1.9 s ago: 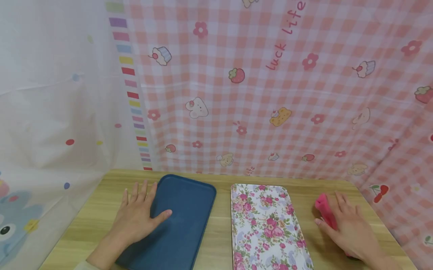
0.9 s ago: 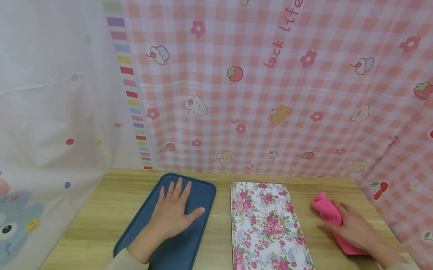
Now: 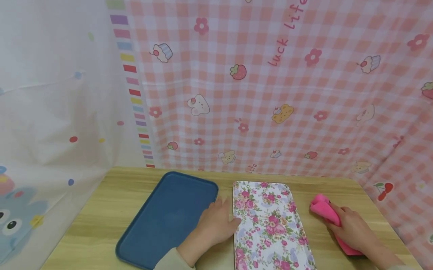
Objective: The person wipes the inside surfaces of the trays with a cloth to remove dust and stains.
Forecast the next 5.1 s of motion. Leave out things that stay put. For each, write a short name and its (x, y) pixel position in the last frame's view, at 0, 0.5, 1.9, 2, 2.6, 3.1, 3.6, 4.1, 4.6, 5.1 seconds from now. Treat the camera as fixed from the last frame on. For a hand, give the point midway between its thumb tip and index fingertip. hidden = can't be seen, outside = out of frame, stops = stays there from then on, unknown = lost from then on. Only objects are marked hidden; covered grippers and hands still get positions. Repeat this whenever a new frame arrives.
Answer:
floral patterned tray: (268, 223) (268, 223) (272, 223) (273, 223) (275, 223) (275, 221) (273, 216) stops
pink cleaning cloth: (335, 222) (335, 222) (336, 222) (336, 222) (342, 216) (352, 207) (347, 195) (325, 187) (305, 183) (296, 182)
left hand: (233, 204) (237, 215) (242, 220) (244, 220) (248, 212) (248, 214) (244, 210) stops
right hand: (322, 209) (322, 209) (323, 209) (323, 209) (329, 202) (339, 189) (333, 179) (314, 175) (298, 171) (288, 174)

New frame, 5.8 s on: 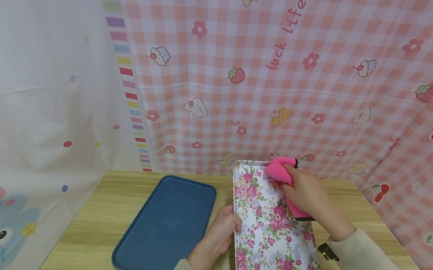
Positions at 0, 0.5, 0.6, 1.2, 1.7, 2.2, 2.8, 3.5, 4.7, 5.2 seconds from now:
floral patterned tray: (273, 217) (273, 216) (273, 216) (271, 215) (270, 214) (270, 214) (268, 213) stops
pink cleaning cloth: (288, 184) (275, 182) (272, 182) (253, 182) (251, 185) (258, 192) (280, 190) (288, 194) (267, 203) (253, 204)
right hand: (279, 176) (267, 175) (263, 174) (248, 172) (243, 180) (251, 189) (271, 184) (279, 185) (258, 194) (248, 197)

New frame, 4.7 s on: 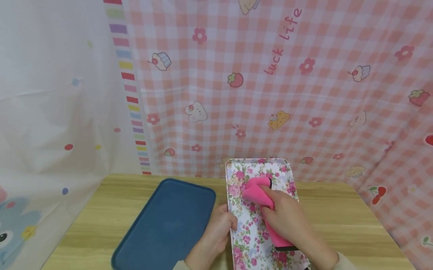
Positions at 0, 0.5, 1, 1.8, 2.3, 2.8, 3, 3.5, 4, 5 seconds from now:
floral patterned tray: (267, 212) (265, 213) (265, 213) (264, 211) (262, 209) (259, 208) stops
pink cleaning cloth: (266, 205) (252, 206) (255, 208) (280, 208) (286, 211) (282, 215) (278, 216) (264, 218) (256, 220) (266, 230)
left hand: (238, 215) (237, 216) (236, 216) (238, 213) (236, 212) (235, 210) stops
right hand: (257, 196) (247, 199) (252, 204) (274, 204) (277, 202) (272, 206) (268, 208) (256, 211) (250, 214) (259, 228)

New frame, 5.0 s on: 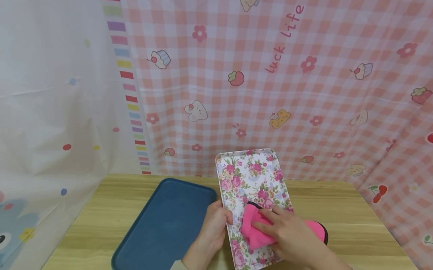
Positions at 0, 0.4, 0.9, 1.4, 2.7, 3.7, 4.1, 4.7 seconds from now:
floral patterned tray: (258, 205) (257, 204) (252, 202) (250, 196) (249, 196) (252, 199) stops
pink cleaning cloth: (267, 229) (279, 225) (285, 221) (287, 230) (256, 246) (252, 220) (251, 207) (245, 200)
left hand: (234, 208) (234, 208) (231, 204) (228, 201) (227, 200) (229, 203) stops
right hand: (260, 227) (270, 223) (278, 217) (279, 223) (248, 241) (246, 214) (244, 202) (239, 196)

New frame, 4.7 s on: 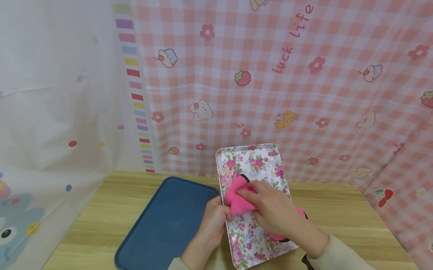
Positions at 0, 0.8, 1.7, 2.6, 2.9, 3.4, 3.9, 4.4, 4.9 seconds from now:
pink cleaning cloth: (249, 201) (242, 177) (255, 166) (261, 202) (264, 214) (274, 238) (276, 243) (267, 206) (268, 178)
right hand: (243, 196) (238, 173) (250, 161) (254, 199) (257, 211) (266, 231) (268, 235) (262, 201) (262, 174)

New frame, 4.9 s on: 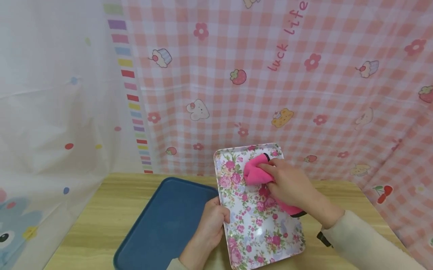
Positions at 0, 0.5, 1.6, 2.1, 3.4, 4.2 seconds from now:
pink cleaning cloth: (265, 177) (271, 167) (282, 189) (286, 205) (292, 240) (329, 236)
right hand: (260, 173) (267, 162) (275, 184) (279, 199) (289, 238) (314, 223)

